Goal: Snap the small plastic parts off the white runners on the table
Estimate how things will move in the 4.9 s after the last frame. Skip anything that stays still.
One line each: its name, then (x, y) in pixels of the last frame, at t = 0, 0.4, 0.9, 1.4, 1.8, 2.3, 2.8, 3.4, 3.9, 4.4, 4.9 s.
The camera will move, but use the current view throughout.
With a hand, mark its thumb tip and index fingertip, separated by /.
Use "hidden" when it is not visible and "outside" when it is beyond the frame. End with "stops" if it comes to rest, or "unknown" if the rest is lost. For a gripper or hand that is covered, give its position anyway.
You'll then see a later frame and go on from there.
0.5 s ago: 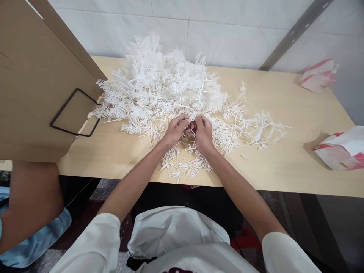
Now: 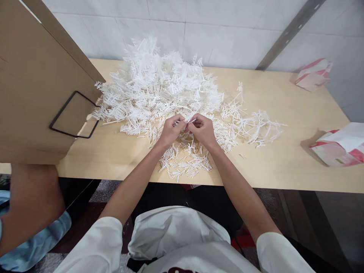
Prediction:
left hand: (184, 122)/(184, 127) (185, 121)/(181, 125) (185, 121)/(185, 125) (190, 128)/(190, 131) (187, 123)/(186, 128) (187, 130)/(186, 132) (187, 126)/(186, 128) (185, 125)/(185, 127) (186, 121)/(186, 124) (188, 120)/(183, 117) (189, 119)/(183, 109)
right hand: (188, 124)/(190, 124) (195, 119)/(196, 122) (188, 120)/(188, 122) (194, 126)/(193, 129) (189, 124)/(190, 127) (193, 129)/(190, 129) (198, 123)/(194, 123) (187, 121)/(187, 124) (196, 115)/(194, 114) (190, 121)/(186, 111) (191, 119)/(189, 116)

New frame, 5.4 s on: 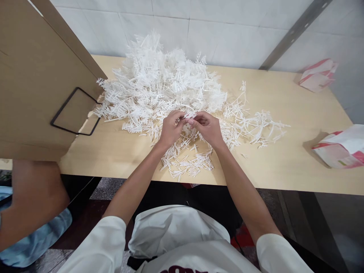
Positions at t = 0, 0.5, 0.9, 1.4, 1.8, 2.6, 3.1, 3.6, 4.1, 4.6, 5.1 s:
left hand: (189, 117)/(187, 120) (184, 121)/(184, 124) (191, 115)/(184, 121) (191, 118)/(187, 123) (185, 121)/(190, 120) (187, 119)/(189, 123) (188, 113)/(182, 120) (193, 119)/(191, 121) (183, 111)/(183, 120) (193, 121)/(190, 123) (188, 113)/(186, 117)
right hand: (189, 122)/(192, 120) (189, 123)/(189, 124) (200, 115)/(194, 111) (188, 121)/(188, 117) (191, 119)/(192, 118) (191, 122)/(189, 123) (212, 112)/(204, 107) (190, 119)/(190, 116) (198, 117)/(196, 117) (191, 119)/(189, 117) (213, 106)/(209, 106)

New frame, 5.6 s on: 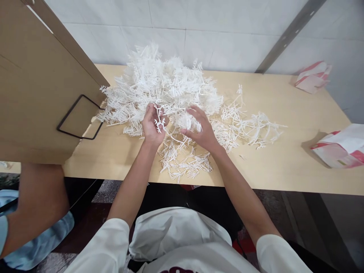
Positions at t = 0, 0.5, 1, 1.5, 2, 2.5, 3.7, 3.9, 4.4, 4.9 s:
white plastic runner with sprigs: (178, 126) (182, 121) (179, 117) (181, 116) (187, 117) (192, 120) (192, 127) stops
left hand: (151, 100)/(156, 107) (146, 99)/(152, 107) (166, 109)/(164, 110) (154, 105)/(154, 100) (146, 106)/(149, 107) (174, 110)/(175, 111) (192, 128)/(196, 117) (193, 124)/(192, 121) (191, 121)/(189, 123) (189, 119)/(188, 120)
right hand: (182, 130)/(184, 114) (208, 110)/(211, 101) (196, 116)/(196, 112) (207, 111)/(205, 104) (226, 111)/(225, 101) (206, 113)/(205, 108) (194, 119)/(195, 112) (194, 116)/(192, 116) (191, 119)/(191, 119) (199, 112)/(196, 114)

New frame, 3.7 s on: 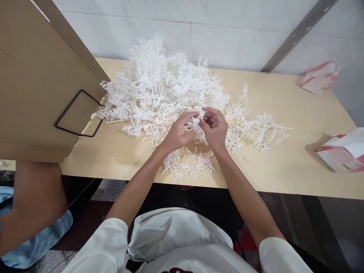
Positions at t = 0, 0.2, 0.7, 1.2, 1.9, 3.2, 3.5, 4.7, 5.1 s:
white plastic runner with sprigs: (196, 127) (196, 130) (193, 129) (195, 129) (193, 131) (191, 130) stops
left hand: (197, 128)/(201, 116) (198, 124)/(197, 121) (196, 120)/(193, 122) (194, 118)/(193, 119) (195, 120)/(191, 123) (190, 117)/(188, 120) (191, 120)/(189, 122) (193, 119)/(190, 121) (192, 118)/(188, 119)
right hand: (199, 118)/(200, 111) (199, 116)/(197, 115) (196, 118)/(195, 118) (205, 112)/(201, 114) (199, 115)/(197, 118) (200, 114)/(195, 119) (192, 123)/(192, 122) (196, 116)/(194, 119) (196, 115)/(192, 118)

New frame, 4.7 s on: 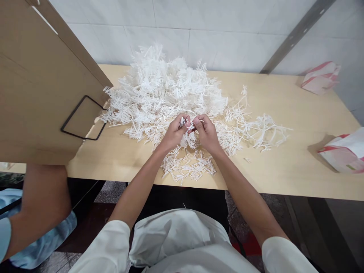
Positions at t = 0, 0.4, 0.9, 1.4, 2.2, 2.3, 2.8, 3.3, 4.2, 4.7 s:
left hand: (192, 121)/(189, 123) (191, 121)/(187, 121) (193, 121)/(184, 129) (193, 123)/(188, 129) (191, 120)/(187, 120) (191, 121)/(188, 120) (193, 121)/(189, 121) (188, 122)/(189, 123) (190, 119)/(187, 120) (194, 125)/(191, 127)
right hand: (195, 119)/(194, 122) (195, 118)/(192, 120) (193, 122)/(191, 123) (194, 120)/(193, 128) (191, 122)/(189, 118) (190, 122)/(189, 121) (194, 120)/(191, 124) (189, 124)/(190, 124) (193, 121)/(191, 122) (192, 129)/(194, 132)

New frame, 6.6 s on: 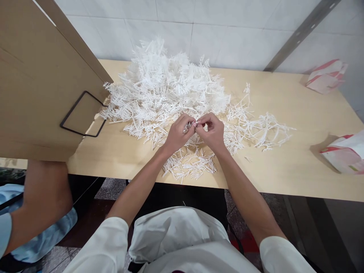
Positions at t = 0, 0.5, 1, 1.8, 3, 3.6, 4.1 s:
white plastic runner with sprigs: (195, 132) (197, 133) (194, 131) (192, 129) (190, 123) (191, 130) (194, 127)
left hand: (196, 124)/(195, 125) (196, 126)/(194, 127) (195, 124)/(197, 119) (192, 120)/(193, 119) (182, 111)/(180, 111) (191, 123)/(190, 126) (192, 121)/(192, 122)
right hand: (197, 125)/(200, 125) (200, 127)/(202, 130) (194, 119)/(194, 122) (194, 121)/(192, 117) (201, 117)/(198, 119) (192, 125)/(190, 126) (199, 119)/(197, 118)

